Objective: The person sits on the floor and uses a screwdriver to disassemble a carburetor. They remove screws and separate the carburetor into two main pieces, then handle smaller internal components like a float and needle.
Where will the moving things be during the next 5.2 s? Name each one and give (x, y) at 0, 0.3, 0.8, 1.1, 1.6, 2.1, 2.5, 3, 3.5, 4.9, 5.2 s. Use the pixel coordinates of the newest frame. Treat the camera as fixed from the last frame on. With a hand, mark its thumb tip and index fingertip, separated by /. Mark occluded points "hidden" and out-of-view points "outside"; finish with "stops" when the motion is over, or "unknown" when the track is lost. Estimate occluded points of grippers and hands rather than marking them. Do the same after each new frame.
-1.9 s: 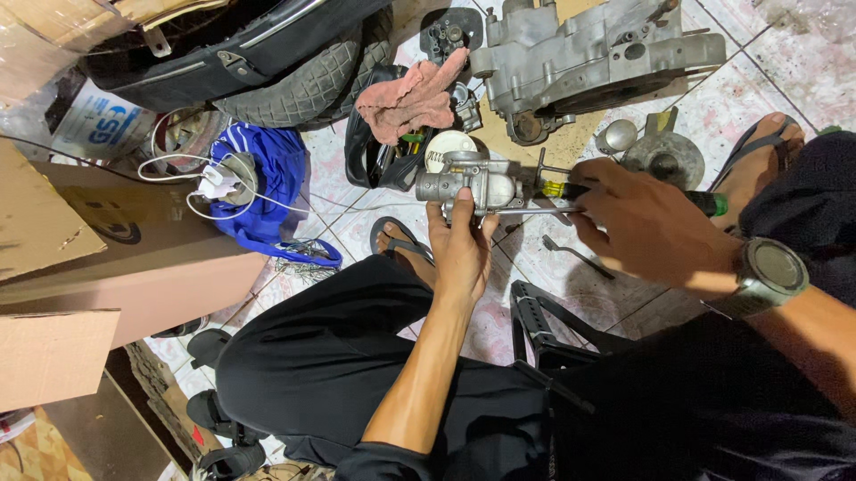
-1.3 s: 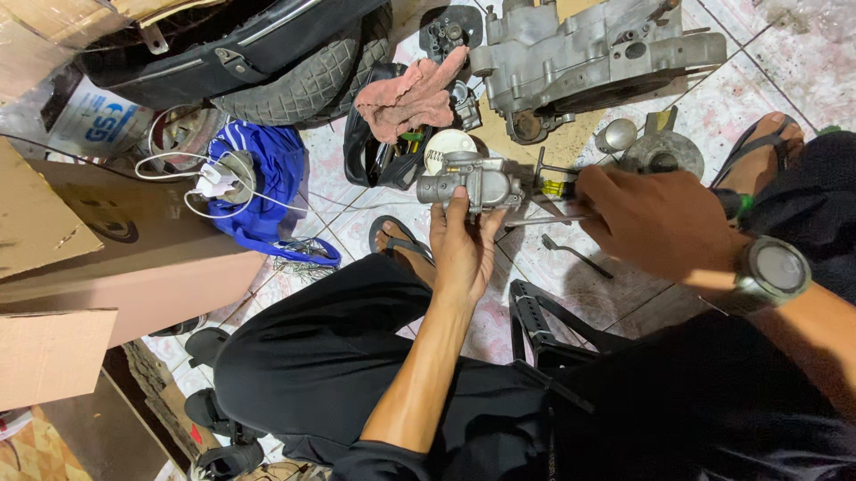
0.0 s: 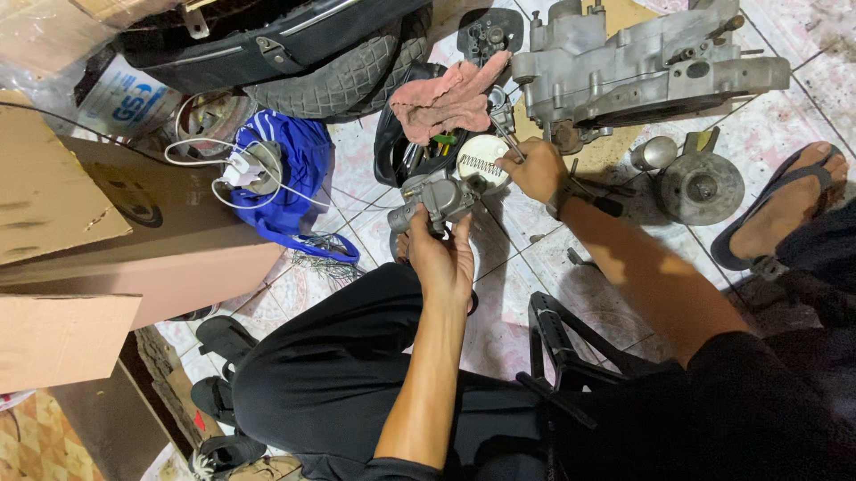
grey metal carburetor body: (425, 203) (437, 200) (518, 218) (523, 220) (514, 218) (508, 217) (512, 215) (500, 216) (489, 213) (383, 241) (364, 240)
metal carburetor float bowl: (457, 198) (475, 198) (577, 237) (586, 241) (602, 250) (610, 242) (619, 241) (616, 264) (624, 285) (540, 226) (526, 226)
green-handled screwdriver: (516, 151) (545, 154) hidden hidden hidden hidden hidden hidden hidden hidden hidden
left hand: (421, 199)/(425, 207) (436, 201)/(439, 205) (510, 239)/(495, 191) (519, 233)/(516, 195) (511, 232)/(516, 192) (490, 217)/(510, 190) (458, 211)/(524, 186) (446, 212)/(533, 190) (429, 213)/(519, 195) (336, 237)/(388, 221) (322, 238)/(372, 218)
right hand: (503, 163)/(508, 160) (531, 141)/(534, 156) (557, 251)/(567, 214) (568, 281)/(580, 220) (571, 285)/(598, 212) (582, 280)/(613, 208) (600, 278)/(621, 208) (621, 310)/(617, 211) (635, 316)/(619, 219) (537, 246)/(538, 205) (531, 247)/(530, 213)

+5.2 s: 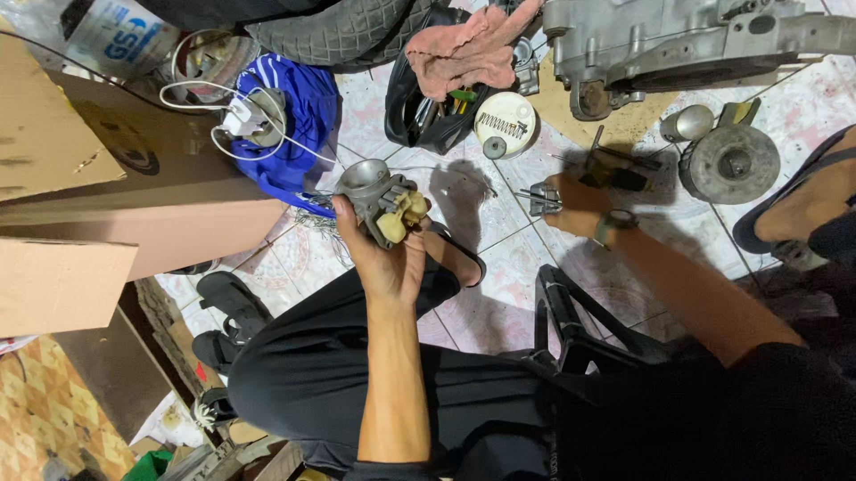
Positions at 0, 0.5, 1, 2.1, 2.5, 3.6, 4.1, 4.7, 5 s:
grey metal carburetor body: (379, 203) (400, 198) (459, 212) (362, 211) (339, 215) (281, 223) (318, 219) (355, 201) (362, 195)
metal carburetor float bowl: (543, 199) (551, 200) (551, 201) (556, 184) stops
green-handled screwdriver: hidden hidden (534, 194) (459, 158) (481, 153) stops
white charging cable: (282, 135) (282, 135) (282, 135) (282, 135) (282, 135) (264, 104) (314, 170) stops
left hand: (333, 198)/(387, 180) (399, 204)/(343, 184) (494, 221)/(444, 195) (388, 212)/(329, 214) (356, 215)/(300, 221) (273, 231)/(252, 243) (325, 223)/(265, 223) (370, 205)/(321, 207) (371, 198)/(331, 202)
right hand: (547, 221)/(548, 185) (556, 221)/(562, 184) (553, 218)/(557, 181) (498, 198)/(492, 167) (497, 180)/(495, 164) (281, 133)/(274, 125) (374, 163)/(388, 164) (460, 171)/(475, 172) (472, 172)/(472, 182)

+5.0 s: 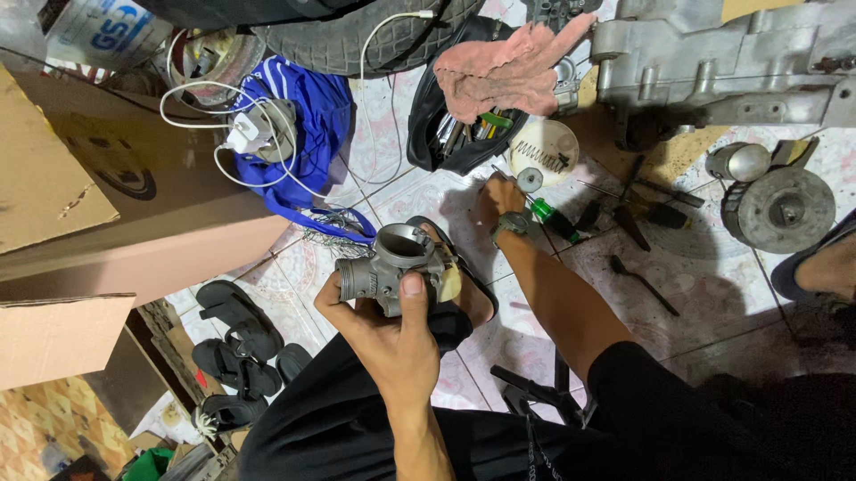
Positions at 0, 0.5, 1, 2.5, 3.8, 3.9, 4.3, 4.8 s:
grey metal carburetor body: (396, 271) (455, 256) (534, 259) (636, 300) (647, 276) (645, 277) (640, 272) (644, 283)
left hand: (408, 279)/(358, 275) (486, 267)/(415, 247) (583, 288)/(518, 239) (653, 332)/(639, 274) (601, 284)/(619, 279) (600, 284)/(618, 283) (602, 280)/(619, 285) (595, 279)/(617, 277)
right hand: (493, 187)/(493, 198) (563, 145)/(569, 148) (599, 135)/(598, 128) (651, 319)/(644, 303) (664, 332)/(653, 318) (671, 330)/(661, 311) (673, 327)/(659, 315) (676, 337)/(664, 328)

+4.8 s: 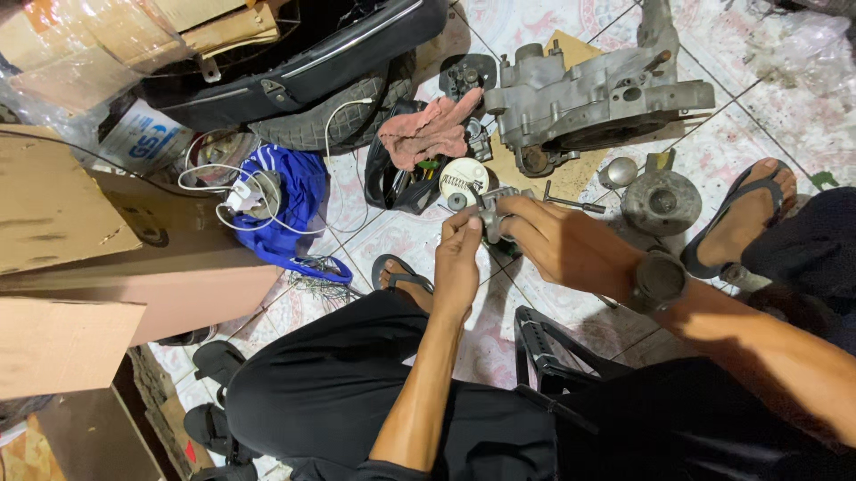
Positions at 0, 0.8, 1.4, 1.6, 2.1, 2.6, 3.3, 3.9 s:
grey metal carburetor body: (499, 211) (482, 249) (492, 244) (495, 243) (505, 237) (504, 227) (489, 218) (501, 226)
left hand: (475, 221)/(494, 222) (469, 243)/(489, 227) (472, 243)/(493, 234) (468, 254)/(490, 238) (458, 265)/(497, 219) (463, 252)/(496, 214) (465, 214)/(483, 211) (483, 217)/(508, 226)
right hand: (516, 234)/(508, 231) (497, 274)/(475, 215) (505, 272)/(486, 210) (505, 275)/(487, 212) (514, 263)/(497, 201) (518, 257)/(502, 189) (517, 233)/(511, 175) (520, 219)/(504, 190)

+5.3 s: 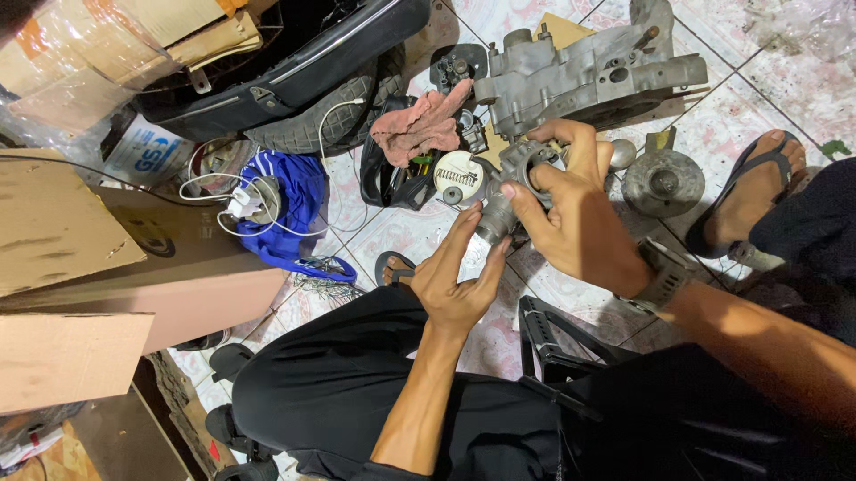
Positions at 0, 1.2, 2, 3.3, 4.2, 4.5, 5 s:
grey metal carburetor body: (519, 184) (517, 179) (518, 184) (520, 182) (507, 190) (508, 190) (582, 149)
cylindrical metal throttle slide: hidden (459, 285) (459, 287) (463, 268) (419, 247) (427, 242) (417, 189)
left hand: (504, 238)/(482, 215) (491, 296)/(465, 260) (486, 312)/(456, 273) (489, 293)/(457, 268) (435, 258)/(408, 233) (442, 252)/(414, 228) (416, 197)/(410, 177)
right hand: (508, 189)/(543, 208) (516, 182)/(566, 224) (513, 187)/(561, 237) (524, 183)/(563, 226) (528, 167)/(562, 218) (532, 160)/(524, 216) (616, 113)/(651, 191)

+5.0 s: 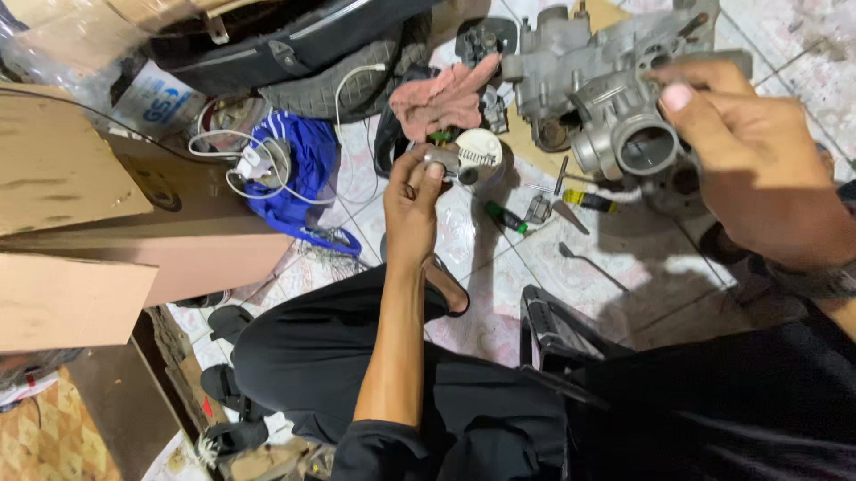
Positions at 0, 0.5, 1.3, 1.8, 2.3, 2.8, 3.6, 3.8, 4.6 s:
grey metal carburetor body: (625, 130) (699, 141) (728, 135) (719, 136) (731, 131) (683, 150) (665, 181) (659, 186) (660, 203)
cylindrical metal throttle slide: (440, 160) (457, 127) (467, 140) (475, 133) (478, 139) (495, 135) (563, 120) stops
left hand: (438, 169)/(433, 148) (442, 124)/(456, 119) (470, 147)/(475, 127) (473, 145)/(479, 122) (472, 140)/(476, 110) (577, 169)/(565, 123) (642, 223)/(649, 208) (637, 225)/(634, 213) (645, 242)/(643, 222)
right hand: (669, 93)/(693, 181) (757, 101)/(693, 183) (800, 90)/(748, 147) (790, 94)/(763, 178) (791, 91)/(735, 122) (740, 113)/(688, 117) (705, 142)/(727, 213) (700, 155)/(695, 209) (698, 154)/(720, 233)

